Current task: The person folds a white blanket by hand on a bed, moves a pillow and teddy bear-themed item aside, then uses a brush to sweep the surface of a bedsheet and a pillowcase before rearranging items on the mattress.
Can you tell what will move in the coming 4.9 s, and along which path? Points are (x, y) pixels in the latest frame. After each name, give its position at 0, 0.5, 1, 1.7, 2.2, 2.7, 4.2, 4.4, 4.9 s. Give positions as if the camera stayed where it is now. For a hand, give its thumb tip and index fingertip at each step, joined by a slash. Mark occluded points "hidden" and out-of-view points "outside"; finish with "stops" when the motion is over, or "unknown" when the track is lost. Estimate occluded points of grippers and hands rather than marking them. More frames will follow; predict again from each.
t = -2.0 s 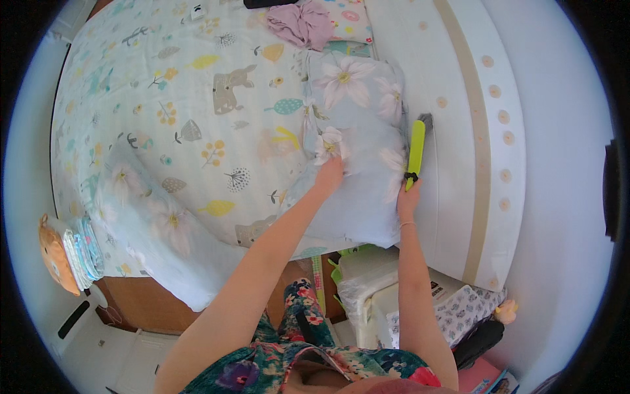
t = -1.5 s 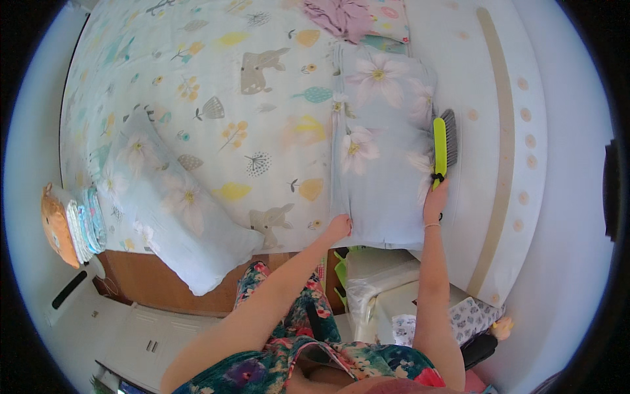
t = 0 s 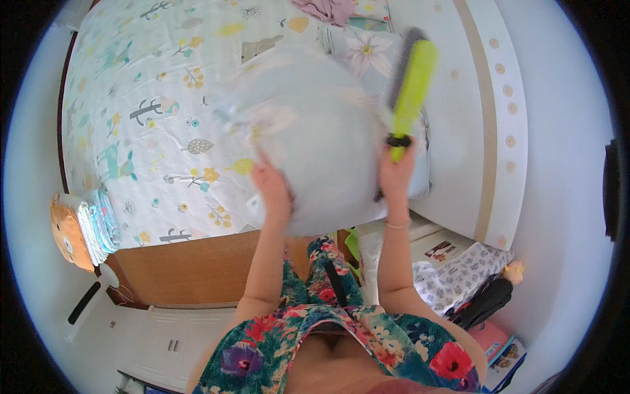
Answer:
lime green bed brush: (411, 89) (472, 129) (374, 120) (156, 110) (207, 231) (121, 105) (138, 226) (111, 160) (238, 72)
pale blue floral pillow: (310, 138) (402, 112) (386, 101) stops
left hand: (261, 155)/(269, 163) (386, 146)/(377, 141) (262, 214)/(254, 202) (213, 231)/(211, 216) (177, 222)/(168, 221) (176, 221)/(167, 227) (182, 217)/(168, 218) (181, 210)/(166, 211) (176, 176)/(169, 178)
right hand: (386, 146)/(399, 137) (450, 156)/(456, 157) (335, 143)/(350, 135) (153, 128)/(163, 119) (214, 225)/(213, 213) (133, 108)/(136, 100) (138, 208)/(137, 206) (118, 149)/(118, 145) (231, 94)/(241, 90)

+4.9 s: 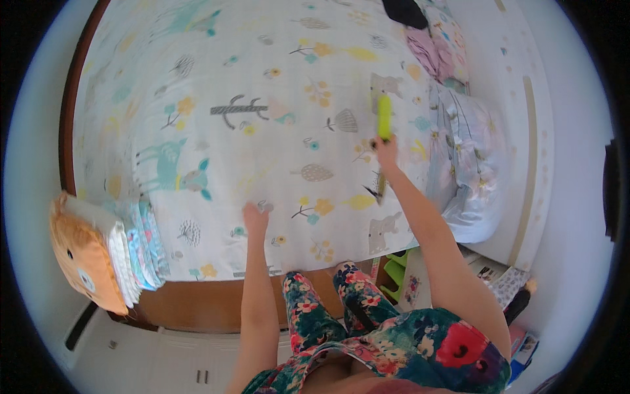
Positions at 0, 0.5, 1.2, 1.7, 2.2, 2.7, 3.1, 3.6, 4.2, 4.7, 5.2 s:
lime green bed brush: (384, 117) (384, 111) (390, 64) (388, 52) outside (417, 86) (312, 11) (415, 166) (409, 156) (286, 96) (268, 241)
left hand: (270, 212)/(256, 213) (296, 105)/(303, 116) (300, 104)/(308, 116) (290, 106)/(298, 117) (286, 107)/(296, 116) (290, 102)/(298, 115) (289, 98)/(296, 110) (290, 96)/(296, 108) (310, 121)/(309, 122) (320, 261)/(326, 242) (273, 273)/(268, 263)
right hand: (375, 138)/(382, 136) (376, 118)/(379, 122) (388, 74)/(391, 76) (380, 64)/(382, 66) (283, 14)/(282, 16) (401, 90)/(405, 95) (317, 33)/(315, 35) (399, 161)/(400, 164) (398, 168)/(396, 170) (269, 130)/(272, 131) (285, 236)/(281, 225)

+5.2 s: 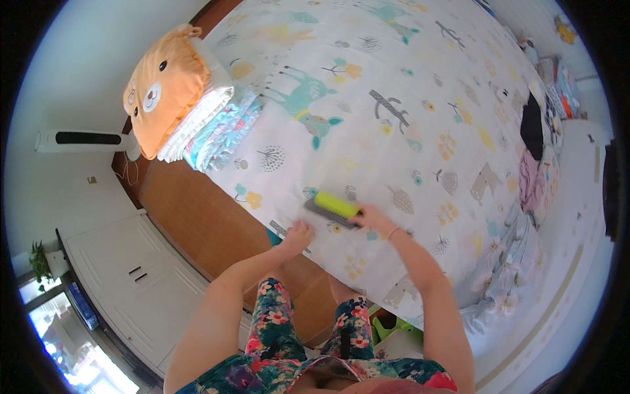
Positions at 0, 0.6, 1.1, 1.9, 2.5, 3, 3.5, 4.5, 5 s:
lime green bed brush: (335, 208) (320, 201) (225, 225) hidden hidden (102, 80) (101, 83) (109, 79) (110, 62)
left hand: (304, 240)/(309, 228) (236, 268)/(240, 264) (115, 233)/(117, 233) (83, 153)/(86, 154) (50, 67)/(44, 74) stops
right hand: (353, 214)/(354, 205) (324, 221)/(336, 217) (231, 254)/(242, 255) (126, 142)/(133, 142) (90, 105)/(95, 107) (89, 97)/(95, 98) (93, 99)/(93, 101) (97, 95)/(101, 98) (97, 73)/(98, 78)

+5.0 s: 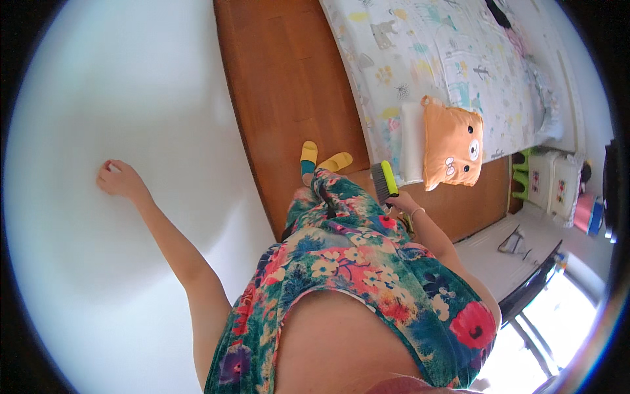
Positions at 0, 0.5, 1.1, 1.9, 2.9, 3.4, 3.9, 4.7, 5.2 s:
lime green bed brush: (385, 180) (372, 168) (372, 184) (366, 43) outside (456, 56) outside outside outside
left hand: (115, 157)/(110, 158) (108, 128)/(103, 130) (187, 37)/(186, 33) outside (348, 36)/(349, 38) (355, 5)/(359, 6) outside outside outside
right hand: (388, 200)/(392, 201) (370, 191)/(375, 190) (362, 202)/(366, 209) (357, 47)/(362, 59) outside (440, 47)/(442, 52) outside outside outside

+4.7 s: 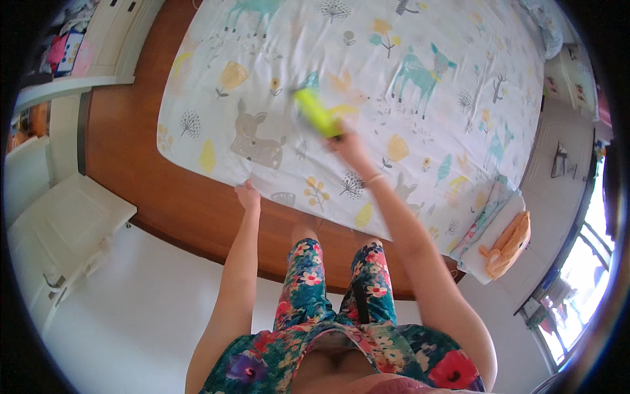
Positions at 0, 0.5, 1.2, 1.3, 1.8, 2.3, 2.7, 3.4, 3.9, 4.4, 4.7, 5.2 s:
lime green bed brush: (315, 112) (232, 162) (315, 80) (191, 131) (312, 55) (215, 48) (407, 90) (386, 112) (371, 141) (127, 80) (158, 53) (316, 32)
left hand: (251, 182)/(249, 187) (247, 189)/(247, 193) (166, 139)/(174, 145) (172, 134)/(175, 138) (166, 143)/(165, 143) (203, 114)/(205, 92) (235, 105)/(239, 70) (255, 114)/(269, 81) (194, 142)/(207, 119) (117, 134)/(120, 132) (90, 126)/(92, 126) (117, 36)/(120, 36)
right hand: (330, 145)/(332, 136) (261, 173)/(262, 160) (290, 108)/(298, 107) (215, 142)/(219, 129) (294, 68)/(300, 75) (207, 72)/(225, 62) (363, 87)/(373, 90) (375, 125)/(375, 127) (347, 148)/(359, 150) (124, 97)/(137, 81) (145, 76)/(158, 74) (284, 38)/(293, 47)

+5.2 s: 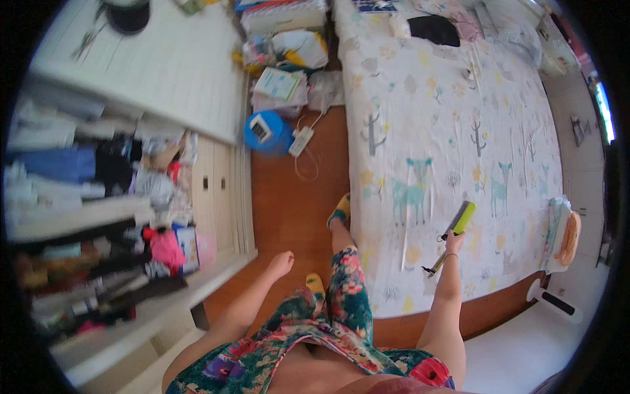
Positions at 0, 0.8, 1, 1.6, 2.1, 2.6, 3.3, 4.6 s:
lime green bed brush: (463, 218) (474, 148) (458, 131) (473, 100) (360, 46) (395, 47) (439, 58) (378, 35)
small white folded cloth: hidden (383, 8) (383, 8) (383, 8) (383, 8) (383, 8) (383, 8) outside
left hand: (293, 261)/(292, 258) (349, 74)/(359, 70) (345, 67)/(348, 66) (314, 49)/(312, 48) (336, 32)/(332, 33) (337, 29)/(333, 30) (333, 8)/(330, 9) outside
right hand: (448, 228)/(452, 230) (465, 159)/(471, 160) (446, 140)/(448, 142) (460, 102)/(466, 106) (371, 60)/(372, 58) (397, 56)/(401, 57) (429, 62)/(434, 64) (390, 37)/(391, 43)

